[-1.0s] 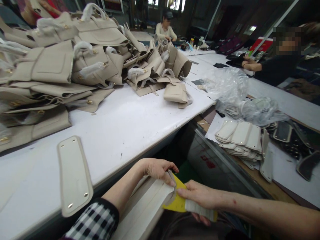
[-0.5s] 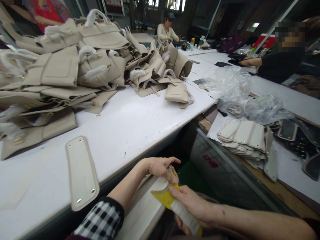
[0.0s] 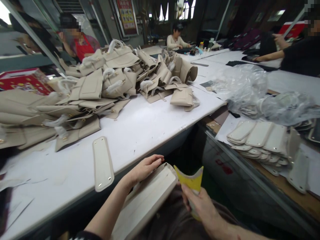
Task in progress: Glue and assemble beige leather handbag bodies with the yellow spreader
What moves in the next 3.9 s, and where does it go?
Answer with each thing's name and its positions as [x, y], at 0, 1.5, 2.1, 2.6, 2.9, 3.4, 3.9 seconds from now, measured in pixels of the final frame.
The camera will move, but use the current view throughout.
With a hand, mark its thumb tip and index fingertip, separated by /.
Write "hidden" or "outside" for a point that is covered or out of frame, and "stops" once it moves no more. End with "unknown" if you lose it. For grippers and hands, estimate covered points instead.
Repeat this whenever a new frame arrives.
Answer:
yellow spreader: [192, 187] [169, 162] [173, 160] [173, 159] [173, 160] [175, 165] [178, 174]
beige leather handbag body: [146, 200] [150, 201] [149, 203] [149, 202] [148, 202] [147, 203] [145, 209]
left hand: [163, 160]/[166, 158] [164, 167]/[165, 175] [166, 168]/[155, 155] [164, 167]/[165, 162] [163, 167]/[164, 168] [164, 167]/[161, 175] [162, 163]/[164, 175]
right hand: [180, 184]/[178, 194] [165, 164]/[170, 167] [163, 158]/[173, 155] [159, 160]/[168, 154] [159, 160]/[168, 155] [160, 160]/[169, 160] [164, 165]/[174, 167]

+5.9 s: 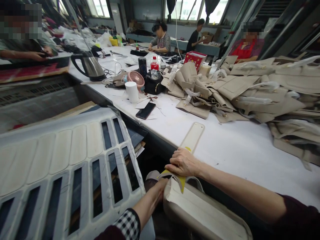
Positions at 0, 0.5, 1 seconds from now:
right hand: [166, 167]/[175, 167] [164, 173]/[173, 169] [164, 174]/[172, 169]

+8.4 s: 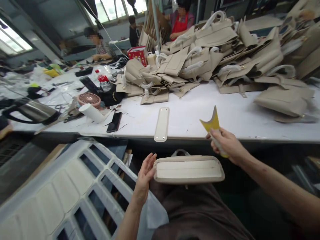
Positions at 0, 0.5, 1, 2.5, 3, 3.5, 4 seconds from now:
yellow spreader: [215, 132] [226, 119] stops
beige studded base panel: [162, 124] [162, 124] [162, 124] [158, 125] [181, 180] [188, 172] [191, 170]
left hand: [155, 165]/[153, 154] [163, 169]/[158, 159] [164, 166]/[158, 157] [139, 167]/[134, 160] [152, 181]/[150, 175] [162, 167]/[158, 173] [159, 161]/[157, 170]
right hand: [211, 129]/[209, 136] [223, 135]/[219, 132] [218, 158]/[210, 152] [158, 138]/[157, 140] [221, 170]/[216, 175] [224, 161]/[226, 171] [222, 159]/[223, 169]

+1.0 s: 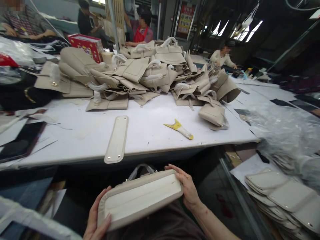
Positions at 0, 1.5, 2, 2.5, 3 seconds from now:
beige leather handbag body: [141, 199] [145, 202] [145, 202] [147, 198] [150, 192]
beige studded base panel: [117, 139] [109, 142] [136, 218] [147, 198] [150, 194]
left hand: [112, 207]/[105, 191] [61, 228]/[55, 211] outside/[83, 237] [107, 213]/[101, 222] [102, 202]/[99, 216]
right hand: [175, 173]/[169, 166] [104, 164]/[104, 166] [179, 195]/[175, 199] [180, 177]/[183, 185] [179, 175]/[180, 182]

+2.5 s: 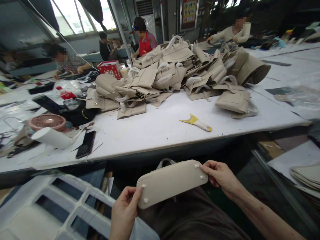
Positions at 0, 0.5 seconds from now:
left hand: [143, 187]/[140, 195] [139, 180]/[138, 191]

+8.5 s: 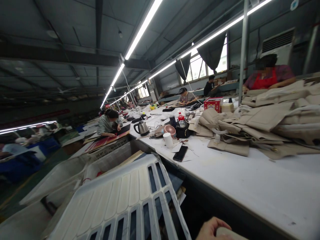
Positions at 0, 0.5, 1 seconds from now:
beige leather handbag body: [233, 236] [215, 236] [193, 237]
beige studded base panel: [230, 233] [200, 229] [168, 224]

